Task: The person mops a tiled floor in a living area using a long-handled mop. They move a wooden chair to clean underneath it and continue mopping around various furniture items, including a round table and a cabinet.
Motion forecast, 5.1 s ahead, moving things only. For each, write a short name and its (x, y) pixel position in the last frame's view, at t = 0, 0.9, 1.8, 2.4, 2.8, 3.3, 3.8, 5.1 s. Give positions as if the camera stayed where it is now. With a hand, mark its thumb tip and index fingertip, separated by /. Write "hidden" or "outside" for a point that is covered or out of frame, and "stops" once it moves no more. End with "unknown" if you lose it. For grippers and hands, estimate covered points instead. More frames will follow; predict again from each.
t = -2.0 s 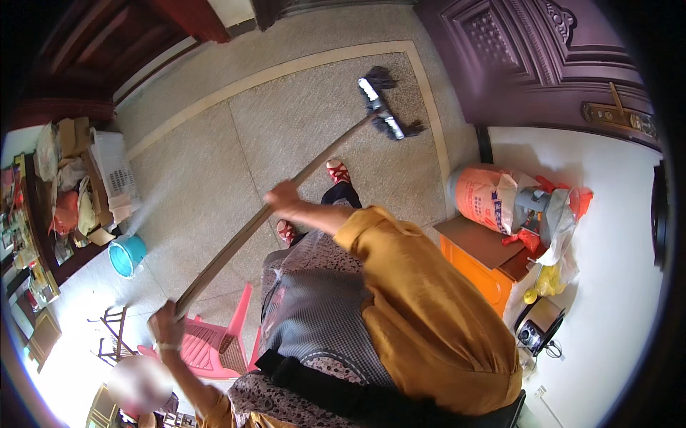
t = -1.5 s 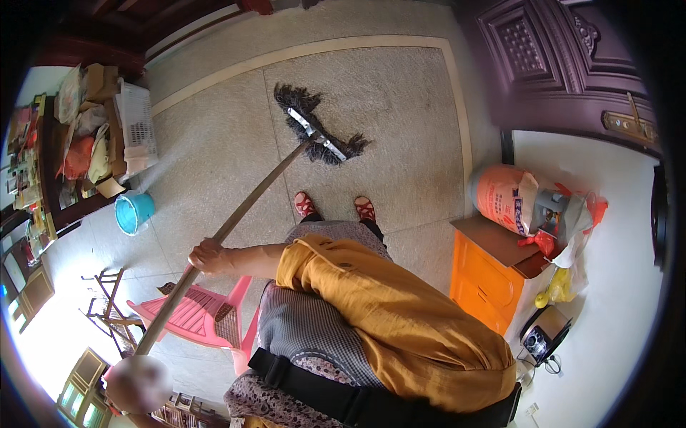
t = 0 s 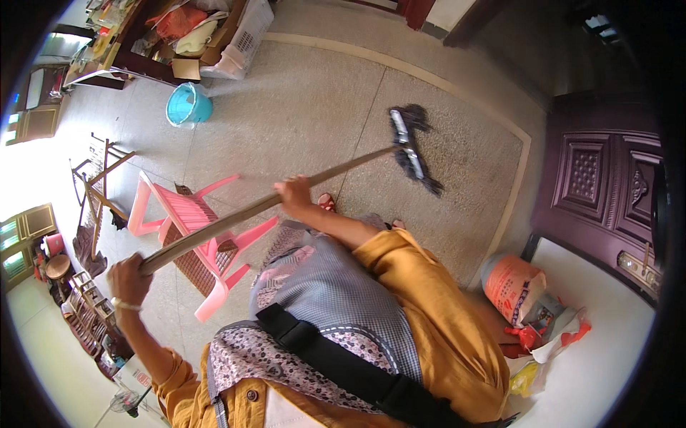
wooden-handled mop with dark strings: (319, 178) (353, 64) (240, 6) (295, 30) (259, 21) (232, 10) (243, 38) (235, 96)
left hand: (149, 268)/(144, 264) (251, 61)/(251, 62) (145, 80)/(140, 82) (159, 88)/(158, 88) (135, 100)/(132, 102) (141, 74)/(137, 78) (158, 137)/(155, 142) (107, 256)/(101, 256)
right hand: (287, 195)/(281, 188) (374, 86)/(372, 84) (230, 39)/(230, 42) (289, 68)/(286, 68) (243, 57)/(246, 62) (220, 42)/(219, 46) (238, 74)/(241, 79) (230, 144)/(230, 144)

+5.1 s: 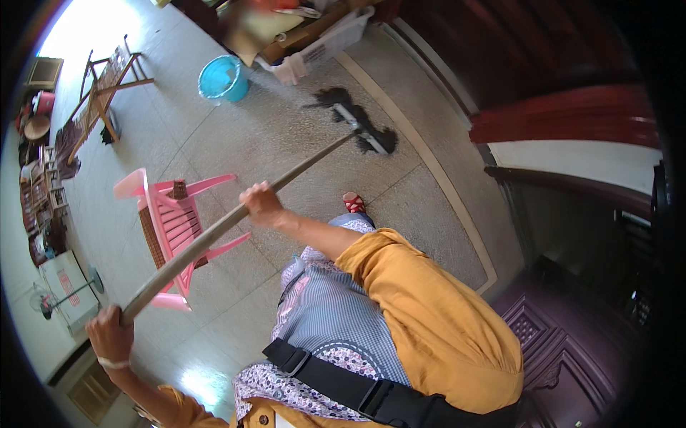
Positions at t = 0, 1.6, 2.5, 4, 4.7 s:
wooden-handled mop with dark strings: (282, 182) (219, 253) (389, 298) (265, 347) (348, 372)
left hand: (122, 314)/(118, 317) (149, 387)/(145, 381) (296, 321)/(303, 313) (175, 412)/(168, 411) (292, 401)/(292, 391)
right hand: (252, 205)/(252, 205) (207, 274)/(209, 272) (392, 281)/(394, 282) (239, 339)/(241, 340) (362, 348)/(364, 345)

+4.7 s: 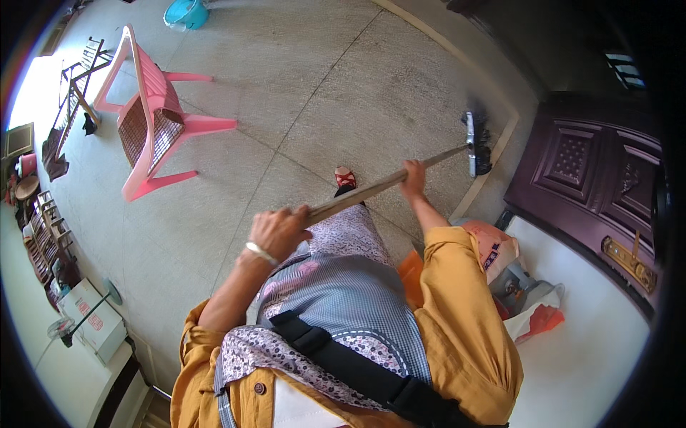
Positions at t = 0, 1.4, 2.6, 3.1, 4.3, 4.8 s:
wooden-handled mop with dark strings: (393, 179) (297, 269) (174, 341) (237, 303) (184, 342) (208, 349)
left hand: (311, 238)/(303, 213) (218, 331)/(205, 325) outside (178, 374)/(173, 377) (158, 416)/(163, 420) (158, 404)/(158, 406)
right hand: (403, 171)/(402, 163) (310, 246)/(309, 243) (172, 355)/(171, 353) (228, 299)/(229, 298) (181, 351)/(182, 350) (200, 347)/(199, 345)

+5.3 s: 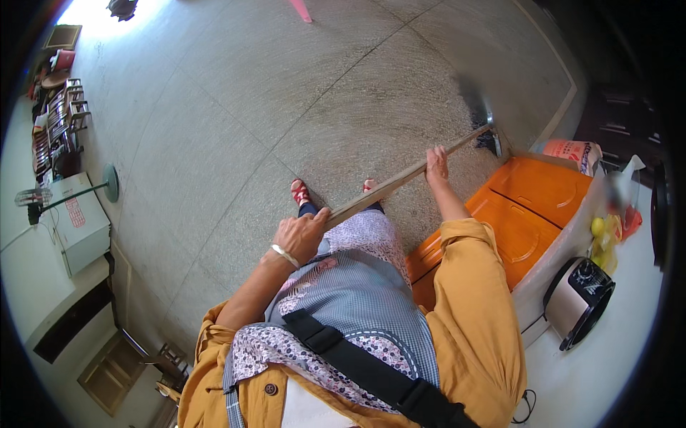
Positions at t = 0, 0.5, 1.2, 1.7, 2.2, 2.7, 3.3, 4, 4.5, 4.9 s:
wooden-handled mop with dark strings: (418, 168) (275, 191) (194, 240) (302, 262) (226, 270) (159, 295) (249, 296) (197, 303) (159, 320) (193, 334)
left hand: (314, 231)/(319, 212) (145, 278)/(145, 276) (81, 321)/(84, 327) (227, 314)/(220, 303) (154, 325)/(147, 318) (101, 357)/(103, 365) (197, 341)/(192, 336) (160, 352)/(156, 345) (125, 378)/(128, 384) (145, 370)/(142, 372)
right hand: (425, 153)/(426, 152) (261, 198)/(265, 202) (178, 248)/(180, 249) (330, 237)/(331, 237) (228, 260)/(232, 262) (150, 302)/(152, 302) (274, 274)/(274, 274) (208, 291)/(209, 289) (157, 325)/(158, 324) (191, 322)/(192, 322)

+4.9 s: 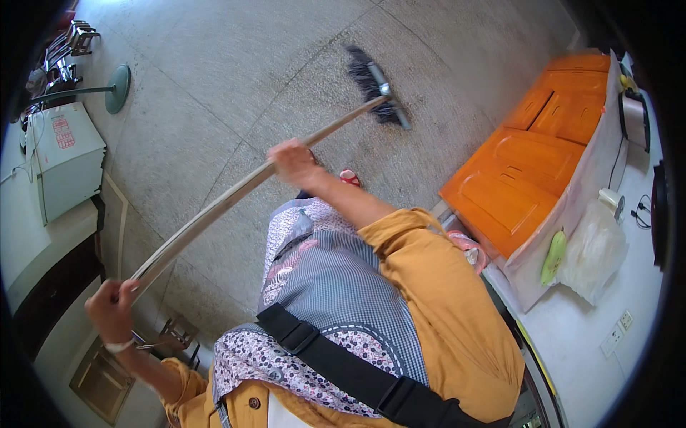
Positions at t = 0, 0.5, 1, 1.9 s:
wooden-handled mop with dark strings: (315, 138) (381, 170) (280, 216) (343, 234)
left hand: (132, 278)/(123, 289) (283, 261)/(275, 252) (168, 367)/(168, 368) (254, 290)/(230, 291)
right hand: (275, 160)/(277, 161) (396, 146)/(399, 144) (252, 233)/(257, 237) (342, 220)/(347, 220)

